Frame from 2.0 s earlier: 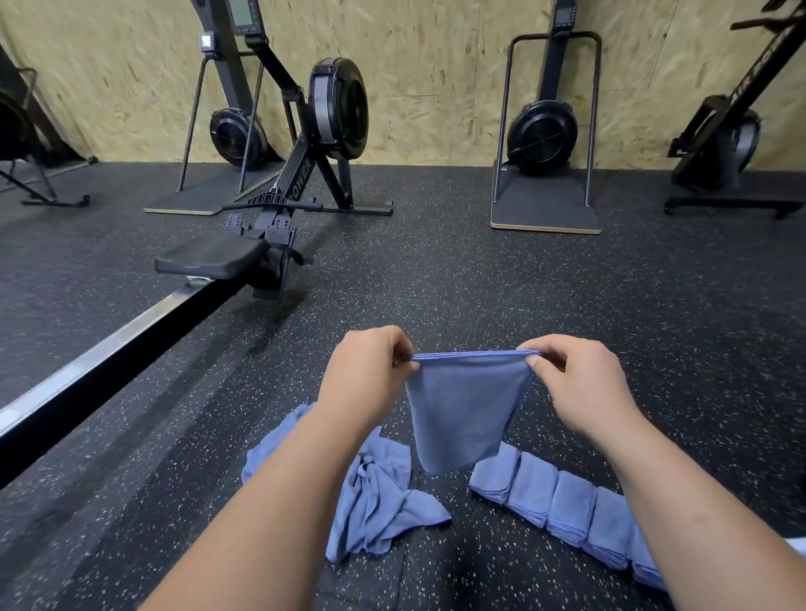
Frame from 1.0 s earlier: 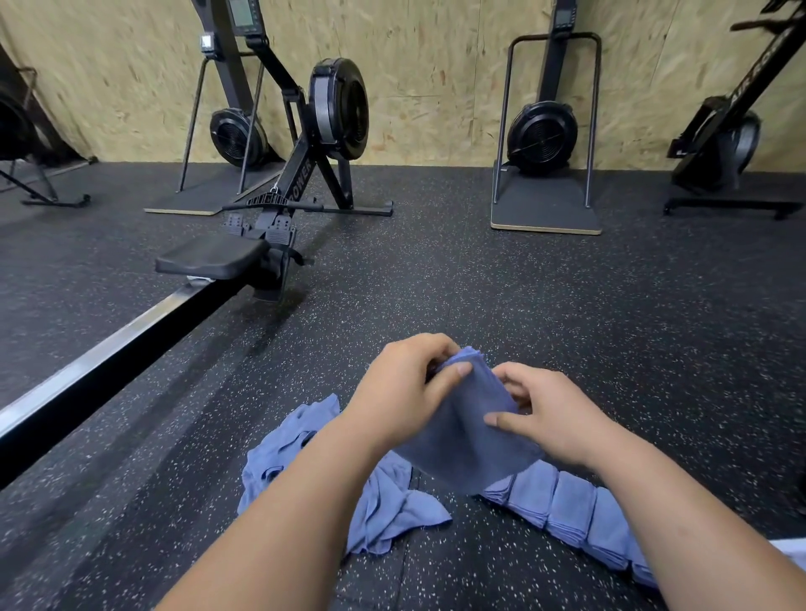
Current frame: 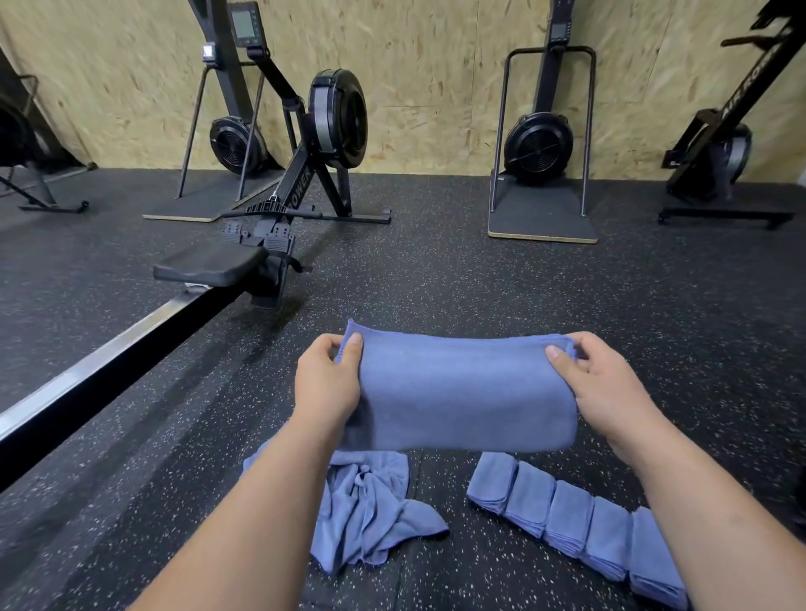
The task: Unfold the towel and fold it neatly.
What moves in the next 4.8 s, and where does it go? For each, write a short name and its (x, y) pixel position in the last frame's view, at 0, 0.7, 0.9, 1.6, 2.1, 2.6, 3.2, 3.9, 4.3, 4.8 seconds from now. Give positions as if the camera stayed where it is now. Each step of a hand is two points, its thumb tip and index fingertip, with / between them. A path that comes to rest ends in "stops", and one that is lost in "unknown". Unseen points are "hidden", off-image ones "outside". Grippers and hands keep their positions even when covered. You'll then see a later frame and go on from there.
blue towel: (462, 391) (476, 392) (476, 390) (476, 379) (476, 373) (479, 379) (538, 393) (652, 511) (635, 568) (620, 524)
left hand: (355, 335)/(357, 352) (362, 357)/(359, 327) (384, 377)/(376, 343) (382, 362)/(380, 369) (377, 343)/(373, 355) (442, 379)/(441, 363) (510, 388)/(498, 398) (625, 495)/(636, 463) (614, 568)/(620, 525) (598, 535)/(609, 495)
right hand: (549, 348)/(544, 351) (563, 348)/(564, 332) (555, 368)/(559, 342) (563, 366)/(561, 362) (566, 354)/(570, 348) (505, 364)/(514, 351) (574, 399)/(578, 376) (678, 526)/(682, 468) (660, 589)/(635, 534) (646, 552)/(630, 508)

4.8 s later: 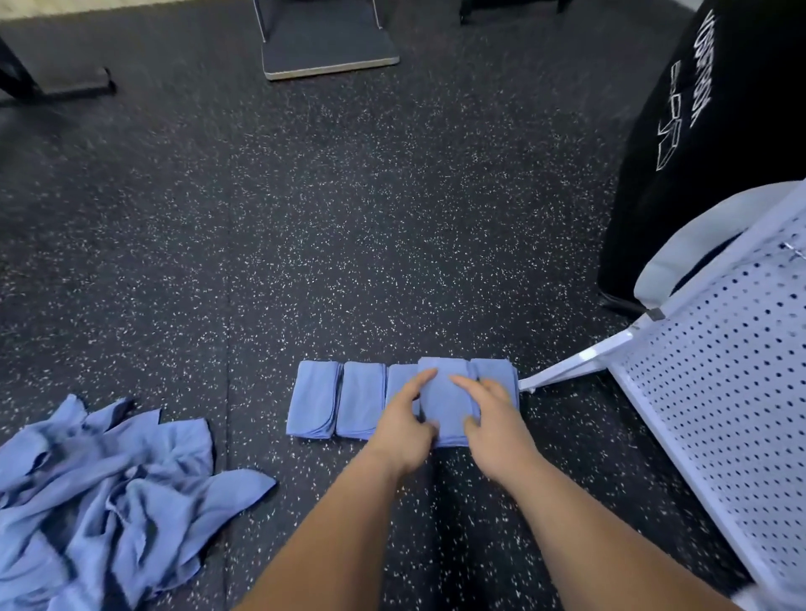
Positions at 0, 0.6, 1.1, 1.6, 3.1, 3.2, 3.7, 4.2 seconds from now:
blue towel with Yoga Fitness logo: hidden hidden hidden hidden (18, 601) outside outside hidden
left hand: (425, 424)/(431, 372) (434, 410)/(437, 368) (439, 420)/(430, 373) (288, 507)/(270, 459) outside outside outside unknown
right hand: (475, 418)/(454, 377) (462, 411)/(460, 374) (464, 413)/(457, 374) (343, 464)/(349, 420) (35, 556)/outside outside outside unknown

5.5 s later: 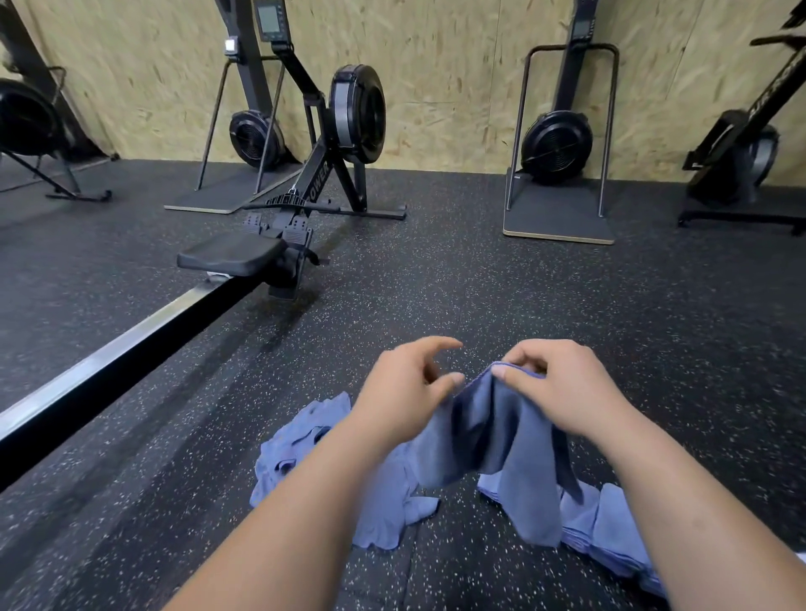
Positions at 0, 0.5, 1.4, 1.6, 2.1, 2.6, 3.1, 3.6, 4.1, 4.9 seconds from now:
blue towel with Yoga Fitness logo: (497, 441) (482, 440) (470, 454) (472, 412) (469, 409) (476, 449) (465, 440) (471, 454) (462, 423) (470, 399)
left hand: (460, 377)/(462, 351) (442, 346)/(445, 356) (454, 359)/(455, 367) (423, 347)/(424, 357) (411, 344)/(417, 345) (456, 369)/(461, 351) (476, 368)/(473, 354) (463, 367)/(470, 351) (431, 344)/(436, 333) (377, 343)/(381, 340)
right hand: (495, 371)/(505, 377) (513, 380)/(522, 381) (504, 387)/(509, 385) (526, 381)/(524, 379) (535, 357)/(524, 350) (485, 376)/(489, 376) (483, 374)/(495, 380) (486, 379)/(492, 384) (503, 397)/(514, 395) (592, 357)/(587, 348)

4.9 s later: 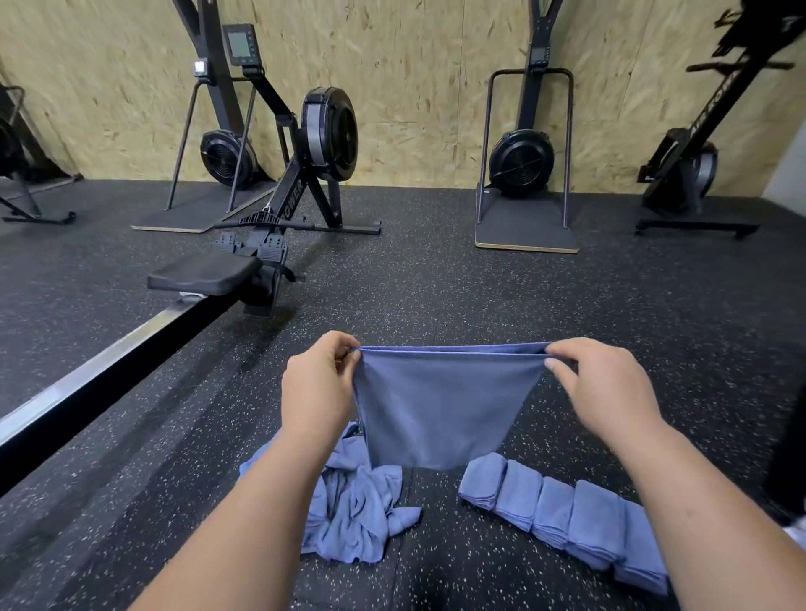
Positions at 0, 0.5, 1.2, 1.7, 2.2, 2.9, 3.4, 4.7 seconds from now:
blue towel with Yoga Fitness logo: (443, 403) (454, 411) (469, 393) (469, 425) (460, 410) (457, 408) (467, 434) (488, 441)
left hand: (353, 353)/(357, 351) (343, 341)/(345, 342) (358, 340)/(360, 343) (384, 351)/(383, 362) (448, 364)/(445, 364) (449, 366)/(470, 368) (413, 371)/(411, 371) (449, 405)/(455, 381)
right hand: (553, 357)/(549, 349) (551, 354)/(544, 333) (571, 327)/(570, 325) (542, 347)/(542, 352) (470, 359)/(469, 356) (464, 374)/(467, 364) (503, 362)/(500, 360) (472, 400)/(470, 392)

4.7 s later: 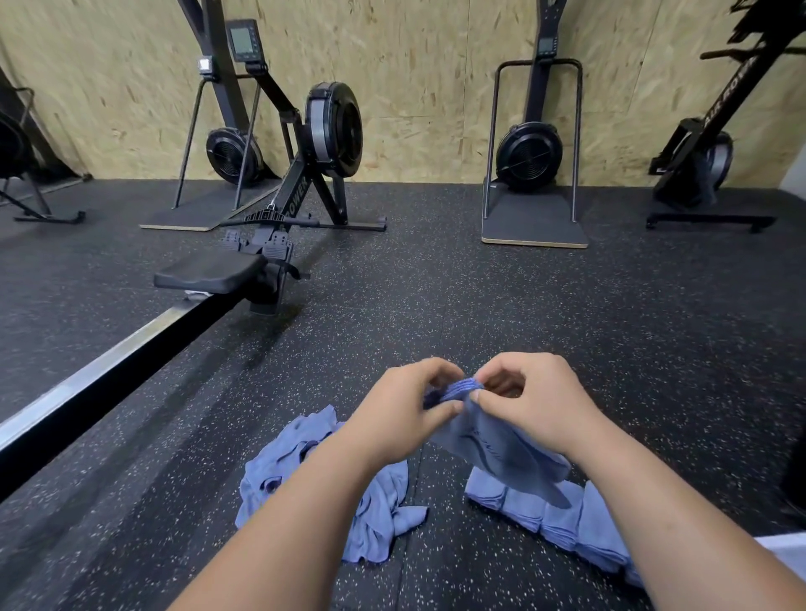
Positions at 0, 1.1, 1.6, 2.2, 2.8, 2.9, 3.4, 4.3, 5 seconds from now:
blue towel with Yoga Fitness logo: (494, 443) (442, 388) (464, 386) (475, 377) (487, 384) (487, 389) (484, 377) (489, 381) (544, 419)
left hand: (453, 406)/(460, 382) (337, 332)/(341, 336) (350, 339)/(349, 344) (361, 344)/(362, 321) (395, 378)/(399, 363) (396, 377)/(397, 370) (379, 335)/(378, 346) (442, 384)/(430, 374) (510, 414)/(499, 403)
right hand: (477, 401)/(475, 393) (522, 388)/(526, 396) (547, 339)/(555, 344) (568, 346)/(556, 330) (567, 382)/(557, 358) (566, 384)/(555, 370) (567, 357)/(564, 344) (530, 364)/(542, 338) (566, 392)/(586, 366)

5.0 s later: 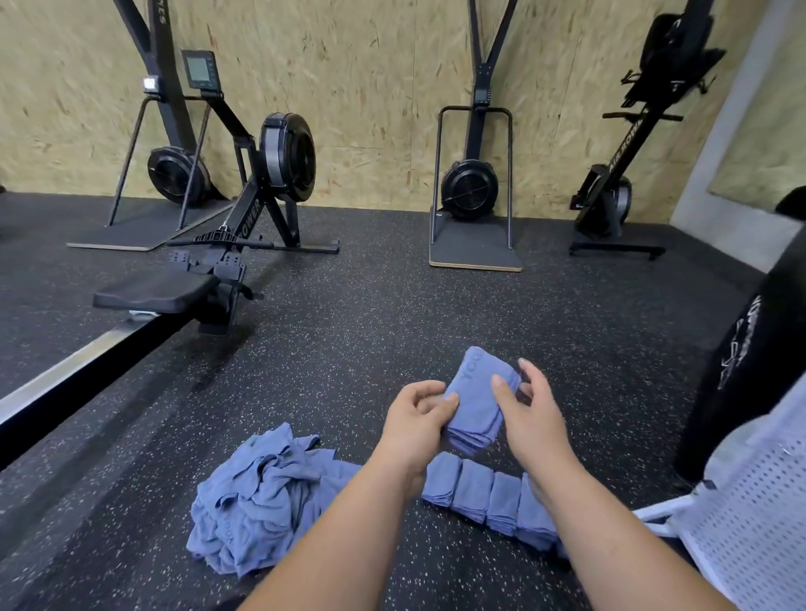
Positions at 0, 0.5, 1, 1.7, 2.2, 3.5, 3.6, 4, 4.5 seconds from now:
blue towel with Yoga Fitness logo: (479, 399) (494, 478) (499, 496) (505, 486) (508, 490) (475, 485) (475, 485) (475, 485) hidden
left hand: (453, 401)/(445, 394) (474, 432)/(469, 454) (487, 501)/(484, 467) (490, 484)/(500, 466) (502, 494)/(502, 472) (298, 528)/(286, 498) (280, 529)/(267, 498) (257, 517)/(244, 487) (236, 521)/(223, 493)
right hand: (495, 380)/(511, 360) (502, 464)/(513, 429) (501, 497)/(515, 472) (519, 497)/(518, 473) (516, 505)/(517, 482) (363, 502)/(360, 469) (343, 503)/(338, 470) (292, 490)/(287, 460) (273, 472)/(275, 455)

